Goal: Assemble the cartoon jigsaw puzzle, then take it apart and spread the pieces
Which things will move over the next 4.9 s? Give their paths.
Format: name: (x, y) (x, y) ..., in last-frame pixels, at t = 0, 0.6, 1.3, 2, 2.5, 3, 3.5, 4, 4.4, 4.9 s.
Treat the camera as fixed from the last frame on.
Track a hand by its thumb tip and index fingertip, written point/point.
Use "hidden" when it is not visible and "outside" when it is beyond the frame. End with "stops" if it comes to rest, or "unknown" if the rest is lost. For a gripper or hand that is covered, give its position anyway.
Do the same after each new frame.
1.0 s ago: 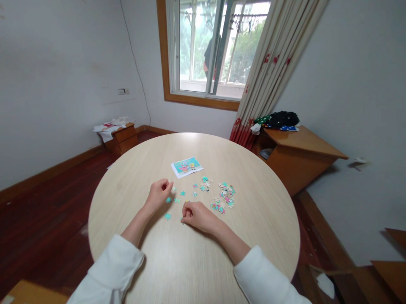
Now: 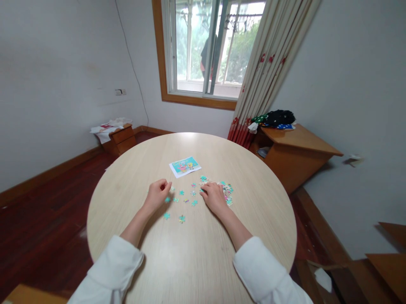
pale teal jigsaw piece: (202, 188) (203, 191) (199, 192) (188, 194) (162, 175) (163, 175) (164, 177) (150, 182) stops
teal jigsaw piece: hidden hidden hidden (191, 196) (186, 203) (177, 210) stops
left hand: (171, 183)/(166, 192) (170, 183)/(166, 192) (174, 183)/(170, 192) (190, 196)/(188, 197) (164, 175)/(161, 176) (163, 174)/(162, 176) (166, 177)/(163, 177) (151, 180)/(148, 180) (150, 184)/(149, 184) (148, 181)/(149, 181)
right hand: (202, 192)/(200, 190) (203, 192)/(202, 190) (199, 192)/(199, 191) (188, 192)/(191, 189) (184, 203)/(182, 199) (178, 210)/(176, 210) (179, 209)/(177, 208) (189, 198)/(187, 198) (204, 188)/(201, 187) (203, 192)/(201, 184)

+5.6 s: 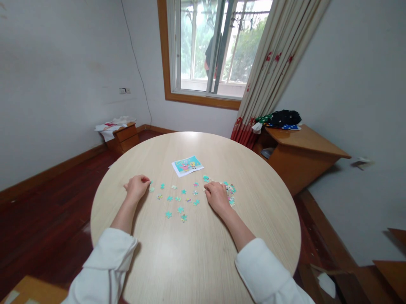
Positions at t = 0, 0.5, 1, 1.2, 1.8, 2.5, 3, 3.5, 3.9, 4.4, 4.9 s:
multicolored jigsaw piece: (206, 187) (204, 190) (201, 193) (201, 193) (184, 191) (180, 192) stops
teal jigsaw piece: hidden hidden hidden hidden hidden hidden (208, 184) (210, 184) (210, 183) (203, 183) (191, 193)
left hand: (149, 181)/(149, 183) (148, 176)/(148, 179) (151, 175)/(150, 179) (150, 176)/(150, 179) (153, 175)/(152, 179) (158, 177)/(157, 180) stops
right hand: (207, 191)/(204, 189) (206, 190)/(206, 190) (203, 193)/(202, 196) (203, 193)/(202, 197) (185, 201)/(184, 194) (206, 186)/(206, 177) (211, 186)/(208, 185) (212, 186)/(210, 185) (214, 184)/(210, 184) (206, 186)/(202, 184) (192, 193)/(191, 196)

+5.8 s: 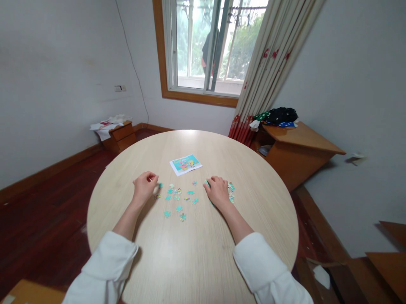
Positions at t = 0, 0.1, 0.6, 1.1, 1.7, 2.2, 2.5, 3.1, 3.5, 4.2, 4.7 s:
teal jigsaw piece: (206, 182) (206, 183) (207, 184) (206, 185) (202, 185) (186, 206) (186, 207) stops
dark patterned jigsaw piece: hidden hidden hidden hidden hidden hidden hidden hidden (207, 194) (204, 194) (188, 195)
left hand: (157, 176)/(157, 179) (157, 176)/(156, 180) (157, 177)/(156, 180) (157, 177)/(157, 180) (157, 177)/(156, 180) (157, 176)/(156, 179) (157, 176)/(156, 179) (158, 176)/(157, 180) (158, 177)/(157, 180) (160, 176)/(159, 180) (190, 196)/(188, 197)
right hand: (205, 184)/(206, 182) (205, 185)/(205, 183) (206, 185)/(208, 184) (205, 186)/(208, 184) (204, 185)/(204, 185) (186, 205)/(183, 206) (188, 208)/(185, 207) (189, 205)/(189, 203) (208, 193)/(208, 190) (205, 192)/(205, 192) (188, 193)/(190, 193)

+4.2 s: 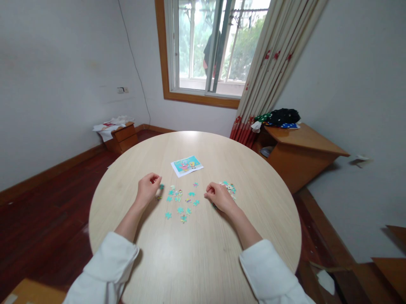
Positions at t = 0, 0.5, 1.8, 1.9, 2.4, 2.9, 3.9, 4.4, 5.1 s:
dark patterned jigsaw piece: (206, 196) (190, 197) (159, 179) stops
multicolored jigsaw piece: hidden hidden hidden (220, 184) (217, 186) (208, 184) (184, 186) stops
left hand: (161, 177)/(160, 181) (191, 198)/(189, 199) (160, 178)/(160, 178) (159, 178)/(160, 179) (159, 179)/(159, 181) (164, 176)/(164, 180) (182, 183)/(182, 189) (183, 184)/(181, 189) (184, 186)/(178, 190)
right hand: (206, 194)/(206, 194) (189, 195)/(191, 195) (220, 183)/(215, 180) (222, 184)/(217, 181) (219, 187)/(217, 188) (210, 184)/(207, 186) (219, 186)/(217, 184) (218, 187)/(216, 187) (218, 188)/(213, 182)

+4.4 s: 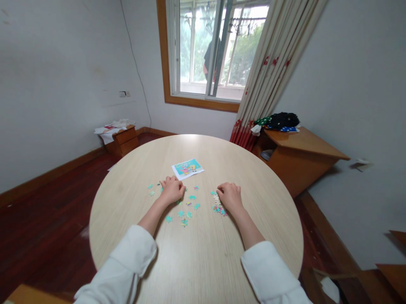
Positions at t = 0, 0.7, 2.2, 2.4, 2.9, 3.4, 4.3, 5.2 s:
teal jigsaw piece: hidden (216, 186) (202, 193) stops
left hand: (184, 186)/(181, 191) (185, 188)/(178, 192) (170, 180)/(164, 185) stops
right hand: (219, 190)/(217, 190) (218, 191)/(214, 185) (228, 188)/(227, 186) (225, 190)/(225, 189) (226, 188)/(223, 188) (213, 191)/(217, 181) (220, 194)/(219, 193) (230, 181)/(228, 181)

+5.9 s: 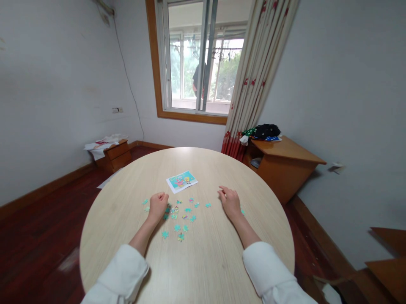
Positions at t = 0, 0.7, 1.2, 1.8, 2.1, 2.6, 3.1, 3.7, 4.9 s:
yellow-green jigsaw piece: (219, 193) (205, 197) stops
teal and pink jigsaw piece: hidden hidden hidden hidden hidden hidden (225, 195) (211, 196) (202, 219)
right hand: (220, 190)/(218, 188) (205, 196)/(205, 199) (222, 199)/(223, 193) (226, 198)/(223, 191) (227, 194)/(224, 188) (231, 192)/(226, 183) (226, 191)/(231, 179) (210, 195)/(212, 206) (202, 209)/(208, 213)

